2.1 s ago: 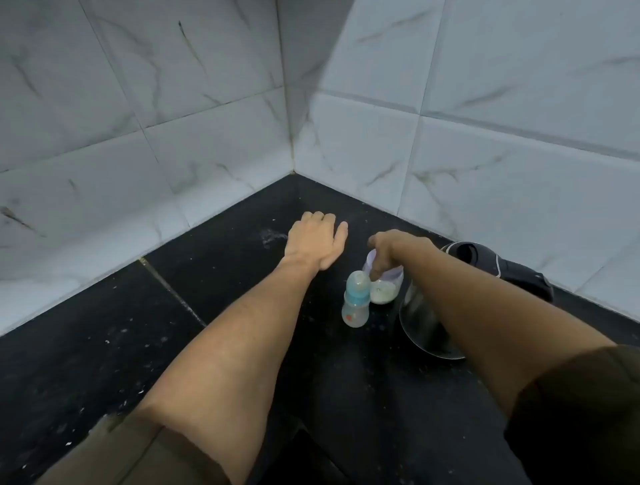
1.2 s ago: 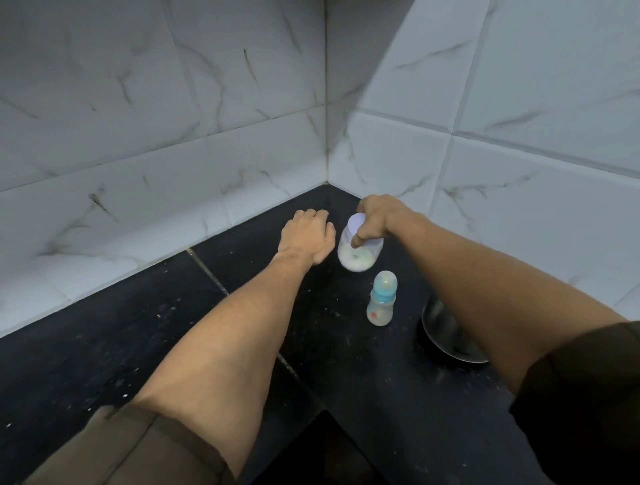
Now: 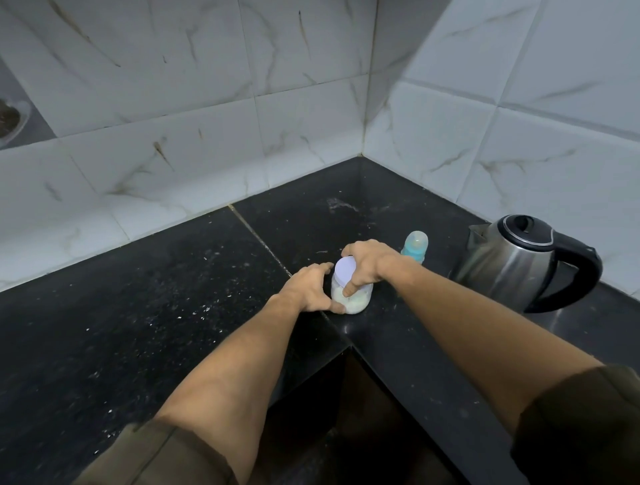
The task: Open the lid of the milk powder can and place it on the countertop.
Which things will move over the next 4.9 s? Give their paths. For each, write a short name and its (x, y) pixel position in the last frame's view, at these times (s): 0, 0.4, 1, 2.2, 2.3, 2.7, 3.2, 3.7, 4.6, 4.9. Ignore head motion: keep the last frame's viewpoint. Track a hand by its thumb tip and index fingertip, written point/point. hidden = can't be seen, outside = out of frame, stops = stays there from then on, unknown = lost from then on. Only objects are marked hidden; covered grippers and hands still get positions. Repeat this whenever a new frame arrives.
round lavender jar lid: (346, 270) (349, 269) (351, 269) (353, 268) (353, 267) (353, 268) (354, 270) (352, 270) (350, 258) (343, 212)
left hand: (345, 311)/(334, 268) (364, 304)/(344, 273) (362, 305)/(349, 272) (361, 304)/(346, 275) (360, 304)/(346, 275) (360, 305)/(346, 274) (360, 305)/(345, 274) (360, 306)/(344, 275) (361, 306)/(348, 277) (350, 312)/(313, 256)
right hand: (345, 294)/(346, 254) (343, 293)/(362, 271) (350, 292)/(360, 271) (349, 285)/(354, 242) (348, 284)/(352, 243) (353, 287)/(350, 236) (366, 284)/(342, 242) (364, 285)/(340, 242) (356, 275)/(334, 240) (333, 228)/(336, 194)

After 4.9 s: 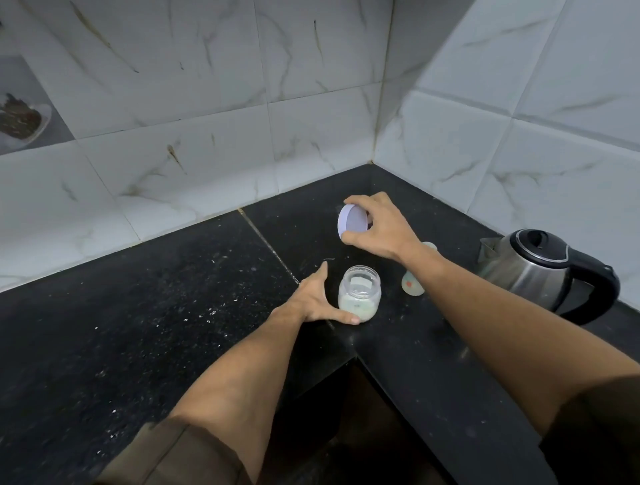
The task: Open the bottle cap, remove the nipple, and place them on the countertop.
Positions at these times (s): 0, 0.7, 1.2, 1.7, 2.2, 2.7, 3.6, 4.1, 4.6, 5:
round lavender jar lid: (352, 221) (292, 266) (289, 282) (293, 282) stops
translucent baby bottle: (414, 282) (414, 282) (414, 282) (414, 282) (414, 282) (414, 282) (431, 291) (434, 295) (444, 297) (430, 297)
clear dome bottle cap: (429, 247) (429, 247) (429, 247) (429, 247) (425, 250) (421, 253) (450, 254) (453, 258) (464, 259) (469, 235)
bottle nipple with teal ring: (423, 264) (423, 264) (423, 264) (423, 264) (423, 264) (428, 266) (438, 271) (441, 271) (452, 274) (440, 269)
left hand: (356, 322)/(320, 264) (265, 255)/(265, 235) (268, 256)/(270, 239) (323, 220)/(325, 207) (394, 238)/(395, 222) (405, 260)/(404, 236) (454, 282)/(439, 270) (457, 287)/(446, 272) (466, 288)/(459, 277) (450, 286)/(433, 267)
right hand: (341, 237)/(345, 203) (293, 278)/(302, 272) (297, 287)/(303, 279) (349, 222)/(353, 218) (422, 240)/(429, 230) (419, 263)/(422, 244) (437, 263)/(448, 248) (452, 275)/(444, 254) (445, 273)/(458, 251) (453, 247)/(458, 227)

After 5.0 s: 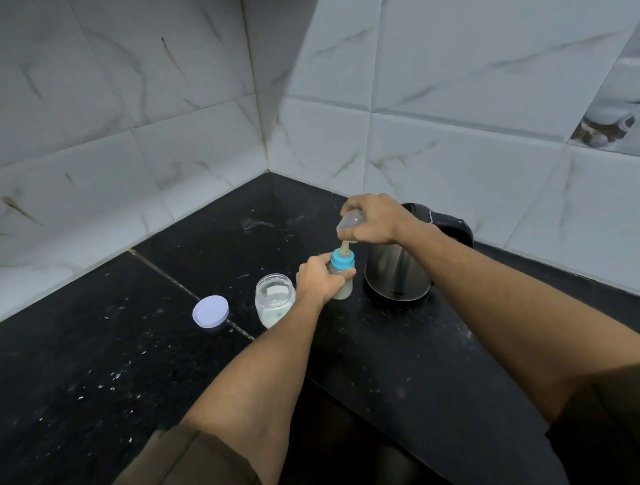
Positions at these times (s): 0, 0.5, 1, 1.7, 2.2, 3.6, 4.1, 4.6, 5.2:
clear dome bottle cap: (351, 222) (376, 300) (384, 335) stops
left hand: (354, 270)/(337, 258) (354, 268)/(336, 258) (363, 280)/(345, 266) (361, 274)/(348, 266) (356, 277)/(341, 269) (354, 280)/(337, 268) stops
right hand: (343, 236)/(344, 217) (380, 314)/(375, 297) (391, 341)/(387, 330) (336, 268)/(357, 256) (333, 265)/(348, 253) (342, 264)/(334, 226) (336, 259)/(342, 229) (329, 254)/(341, 219) (341, 261)/(336, 231)

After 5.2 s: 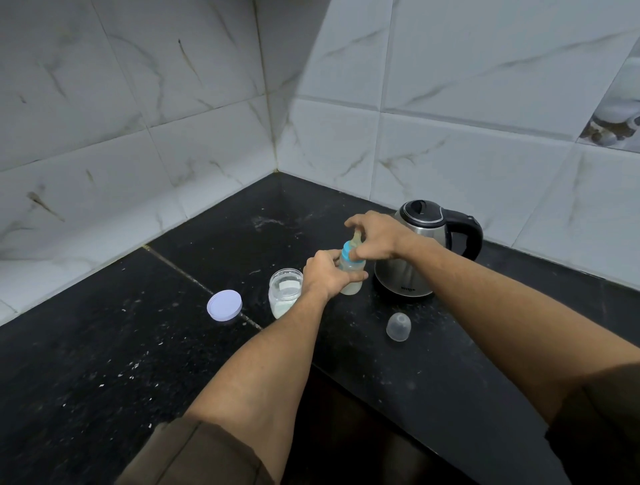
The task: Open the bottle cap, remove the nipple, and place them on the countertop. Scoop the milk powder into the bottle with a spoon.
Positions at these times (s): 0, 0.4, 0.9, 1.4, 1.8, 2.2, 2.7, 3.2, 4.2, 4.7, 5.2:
clear milk powder jar: (286, 292) (286, 292) (286, 292) (286, 292) (286, 292) (286, 292) (286, 292) (286, 292) (286, 292) (285, 296) (272, 265)
translucent baby bottle: (350, 280) (350, 277) (351, 277) (351, 277) (349, 275) (355, 282) (358, 292) (352, 295) (347, 299) stops
bottle nipple with teal ring: (351, 250) (351, 247) (353, 245) (353, 249) (367, 236) (405, 320) (404, 353) (398, 353) stops
left hand: (366, 276)/(349, 264) (366, 273)/(350, 261) (366, 271)/(351, 262) (368, 274)/(352, 262) (365, 276)/(347, 266) (371, 282)/(352, 273) (373, 293)/(354, 283) (369, 301)/(349, 287) (269, 240)/(266, 226) (295, 308)/(277, 273) (293, 281)/(273, 252)
right hand: (352, 255)/(347, 226) (348, 254)/(360, 247) (343, 254)/(353, 234) (359, 258)/(350, 241) (362, 244)/(364, 228) (406, 330)/(407, 312) (406, 357)/(414, 343) (398, 363)/(405, 336) (302, 254)/(298, 261) (290, 267)/(285, 278) (298, 279)/(295, 281)

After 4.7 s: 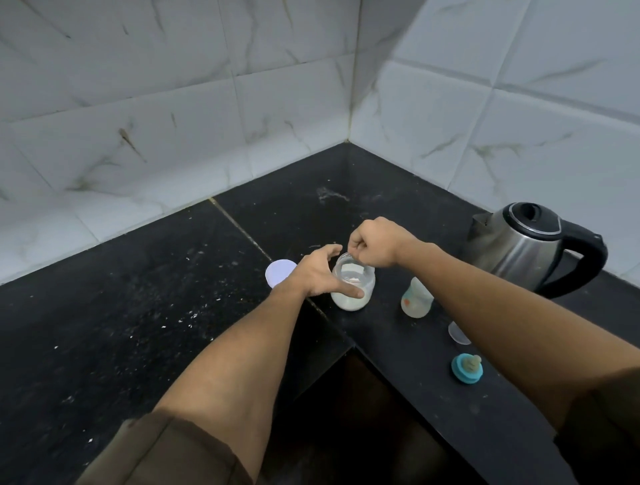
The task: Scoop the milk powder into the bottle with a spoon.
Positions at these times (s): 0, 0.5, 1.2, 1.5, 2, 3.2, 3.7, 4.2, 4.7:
clear milk powder jar: (353, 283) (346, 248) (353, 235) (352, 234) (354, 233) (379, 231) (382, 226) (388, 227) (388, 229)
small pale green measuring scoop: hidden (346, 248) (352, 241) (355, 237) (359, 231) (386, 233) (389, 228) (392, 232) (401, 228)
left hand: (360, 297)/(342, 254) (363, 268)/(344, 232) (363, 258)/(348, 214) (367, 251)/(352, 217) (372, 254)/(354, 213) (399, 253)/(377, 220) (404, 247)/(379, 214) (409, 248)/(385, 215) (409, 252)/(386, 218)
right hand: (363, 253)/(355, 263) (370, 268)/(365, 269) (364, 260)/(354, 258) (357, 252)/(364, 255) (365, 218)/(366, 219) (402, 231)/(401, 239) (405, 227)/(404, 231) (411, 229)/(410, 234) (424, 226)/(422, 236)

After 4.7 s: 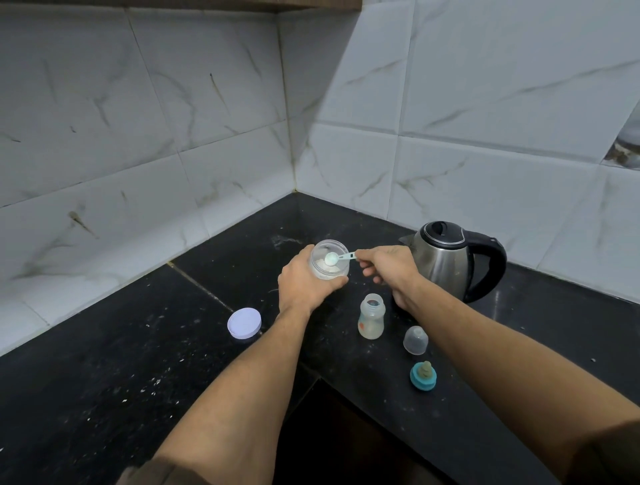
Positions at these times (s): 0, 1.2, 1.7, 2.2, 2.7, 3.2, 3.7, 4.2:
clear milk powder jar: (328, 261) (300, 308) stops
translucent baby bottle: (371, 317) (371, 317) (371, 317) (374, 315) (378, 302) (372, 272) stops
small pale green measuring scoop: (338, 258) (314, 277) (351, 247) (386, 276) (389, 276) (381, 252) stops
left hand: (347, 278)/(325, 252) (319, 310)/(285, 296) (364, 284)/(299, 242) (396, 327)/(356, 295) (390, 307)/(372, 292) (385, 278)/(367, 262) stops
right hand: (357, 254)/(357, 262) (333, 274)/(331, 280) (374, 248)/(371, 253) (406, 276)/(408, 284) (408, 272)/(406, 276) (397, 261)/(396, 259) (398, 260)/(398, 257) (397, 265)/(399, 264)

